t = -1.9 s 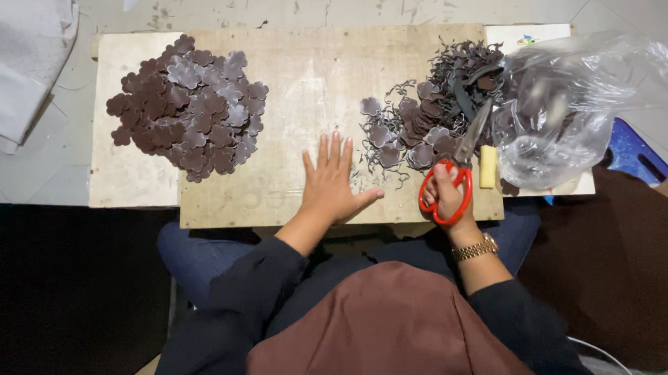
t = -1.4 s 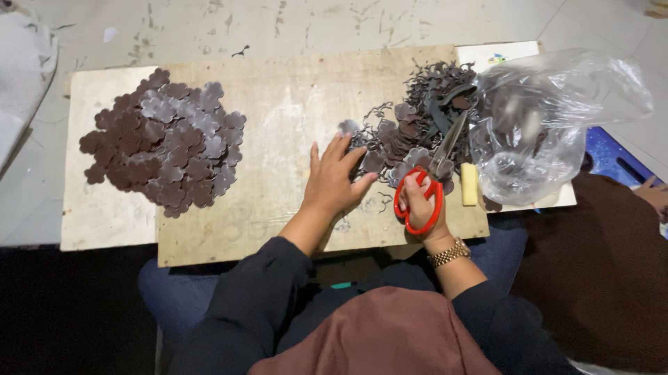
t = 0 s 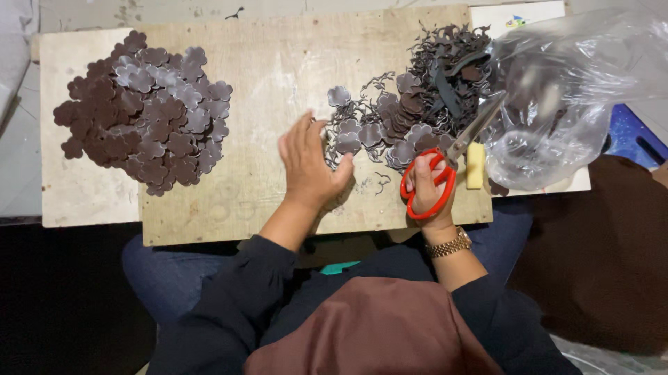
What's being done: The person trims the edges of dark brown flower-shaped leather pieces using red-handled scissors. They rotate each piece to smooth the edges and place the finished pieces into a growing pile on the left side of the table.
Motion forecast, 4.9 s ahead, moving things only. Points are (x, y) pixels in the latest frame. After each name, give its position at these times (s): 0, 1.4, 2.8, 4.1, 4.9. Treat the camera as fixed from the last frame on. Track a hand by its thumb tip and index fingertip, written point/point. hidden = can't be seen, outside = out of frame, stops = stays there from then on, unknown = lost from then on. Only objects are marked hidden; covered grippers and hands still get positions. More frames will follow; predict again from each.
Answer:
red-handled scissors: (449, 158) (451, 162) (454, 159) (368, 130) (320, 109)
brown leather flower piece: (348, 136) (363, 139) (333, 160) (329, 67) (304, 90)
left hand: (353, 161)/(321, 122) (367, 150)/(355, 123) (331, 177)/(336, 171) (329, 87)/(328, 78) (290, 99)/(299, 92)
right hand: (420, 157)/(419, 174) (419, 160)/(417, 173) (420, 160)/(420, 172) (357, 170)/(384, 125) (348, 136)/(348, 81)

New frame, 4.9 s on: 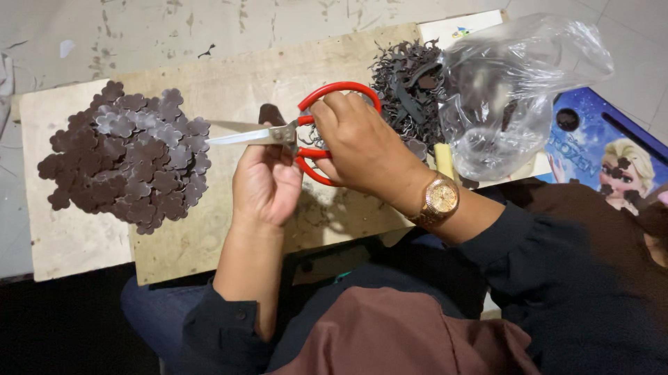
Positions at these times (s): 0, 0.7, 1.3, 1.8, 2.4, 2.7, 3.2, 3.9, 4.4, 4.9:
red-handled scissors: (290, 133) (339, 187) (215, 213) (228, 210) (317, 191) (352, 203) stops
brown leather flower piece: (271, 119) (296, 127) (255, 133) (264, 136) (288, 144) (295, 153) (314, 159) stops
left hand: (263, 127)/(271, 120) (287, 137)/(286, 131) (244, 154)/(269, 151) (256, 151)/(275, 148) (284, 153)/(281, 147) (291, 157)/(286, 150) (310, 164)/(299, 163) (310, 163)/(302, 170) stops
right hand: (320, 154)/(312, 106) (333, 218)/(330, 182) (245, 218)/(236, 175) (257, 214)/(245, 175) (311, 232)/(319, 179) (354, 225)/(331, 198) (352, 222)/(327, 203) (355, 223)/(323, 209) (355, 225)/(327, 222) (356, 225)/(330, 218)

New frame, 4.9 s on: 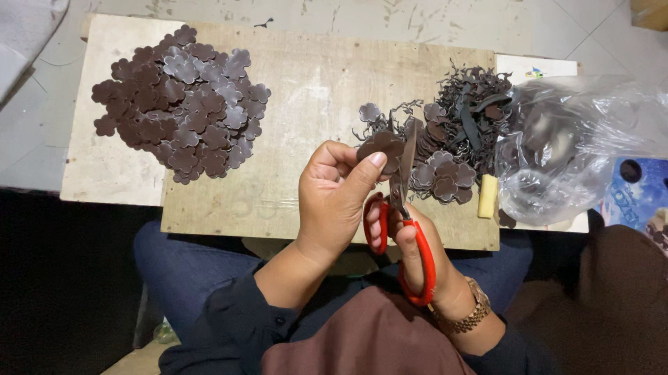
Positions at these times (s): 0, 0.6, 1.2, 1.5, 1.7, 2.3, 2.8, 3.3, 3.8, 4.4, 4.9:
brown leather flower piece: (381, 152) (372, 152) (376, 157) (374, 160) (372, 159) (382, 163) (380, 163) (387, 172) (385, 168) (391, 176) (390, 183)
left hand: (374, 159)/(363, 163) (366, 157)/(355, 157) (373, 165)/(359, 162) (372, 167)/(359, 165) (371, 167)/(358, 166) (380, 174)/(364, 170) (379, 173)/(365, 169) (384, 181)/(369, 176) (383, 176)/(371, 162) (391, 184)/(384, 170) (388, 181)/(384, 184)
right hand: (411, 233)/(370, 218) (407, 231)/(374, 225) (417, 248)/(379, 229) (414, 244)/(375, 229) (410, 241)/(376, 229) (420, 249)/(376, 225) (419, 245)/(381, 231) (425, 254)/(373, 237) (424, 252)/(374, 226) (428, 246)/(376, 215) (434, 246)/(379, 239)

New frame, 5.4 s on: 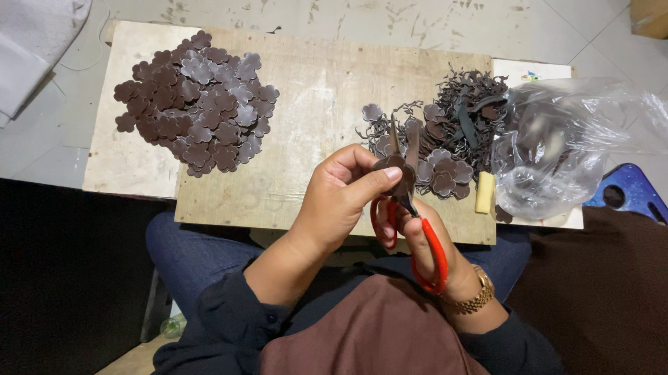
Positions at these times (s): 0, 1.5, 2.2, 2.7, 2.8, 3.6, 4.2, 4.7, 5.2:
brown leather flower piece: (392, 174) (366, 170) (370, 163) (375, 161) (375, 162) (368, 160) (369, 156) (374, 150) (376, 151)
left hand: (391, 172)/(384, 176) (372, 164)/(374, 168) (377, 163)/(378, 167) (379, 165)/(379, 170) (379, 166)/(380, 170) (372, 162)/(374, 168) (370, 156)/(375, 159) (376, 161)/(377, 168) (377, 161)/(380, 168)
right hand: (420, 223)/(385, 227) (405, 222)/(374, 228) (406, 220)/(383, 225) (410, 217)/(380, 219) (411, 218)/(382, 221) (405, 221)/(376, 224) (403, 218)/(378, 226) (403, 214)/(374, 221) (404, 212)/(376, 220)

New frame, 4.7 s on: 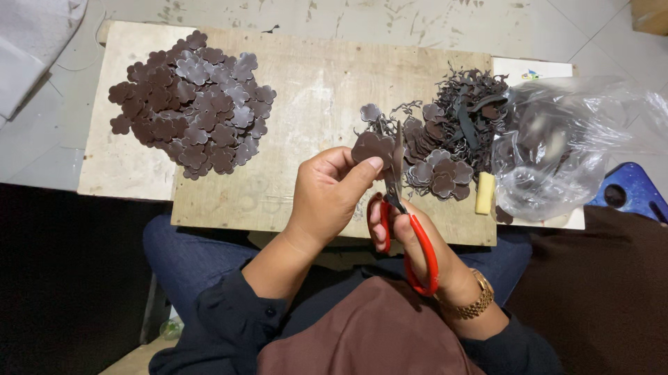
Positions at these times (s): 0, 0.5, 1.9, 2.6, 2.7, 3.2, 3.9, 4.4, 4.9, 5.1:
brown leather flower piece: (373, 151) (375, 153) (376, 160) (374, 165) (377, 170) (379, 174) (383, 181) (375, 183) stops
left hand: (375, 163)/(376, 170) (376, 162)/(379, 169) (377, 170)/(375, 181) (376, 172)/(374, 166) (378, 177)/(375, 174) (381, 177)/(378, 178) (384, 183)/(383, 184) (378, 184)/(377, 184) stops
right hand: (403, 217)/(373, 223) (404, 215)/(375, 222) (408, 227)/(373, 228) (404, 234)/(370, 225) (407, 239)/(369, 221) (413, 234)/(370, 214) (416, 227)/(372, 222) (415, 235)/(368, 224) (416, 234)/(371, 222) (419, 239)/(367, 223)

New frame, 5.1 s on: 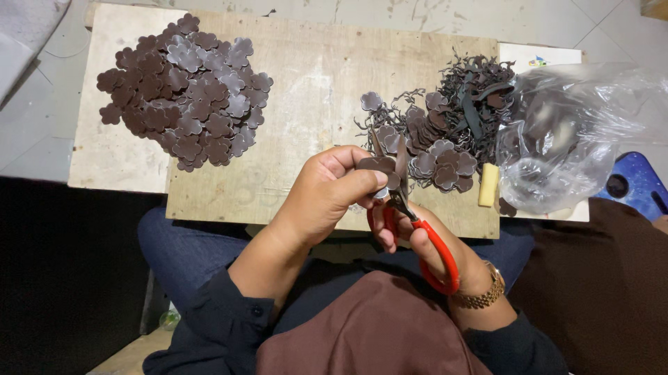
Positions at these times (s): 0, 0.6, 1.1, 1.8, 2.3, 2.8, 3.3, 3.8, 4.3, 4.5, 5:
red-handled scissors: (400, 205) (400, 205) (403, 201) (400, 197) (395, 198) (390, 196) stops
brown leather flower piece: (378, 175) (378, 171) (387, 168) (378, 163) (367, 159) (362, 154) (357, 151) (354, 148) (366, 153) stops
left hand: (378, 176)/(380, 175) (378, 171)/(381, 170) (386, 169)/(388, 167) (375, 164)/(380, 156) (361, 154)/(368, 156) (358, 151)/(362, 152) (360, 153)/(357, 152) (359, 155)/(359, 147) (370, 162)/(364, 155) stops
right hand: (423, 233)/(368, 216) (413, 221)/(371, 218) (403, 217)/(377, 215) (405, 214)/(383, 222) (399, 215)/(383, 227) (396, 214)/(381, 228) (394, 210)/(381, 229) (393, 219)/(368, 221) stops

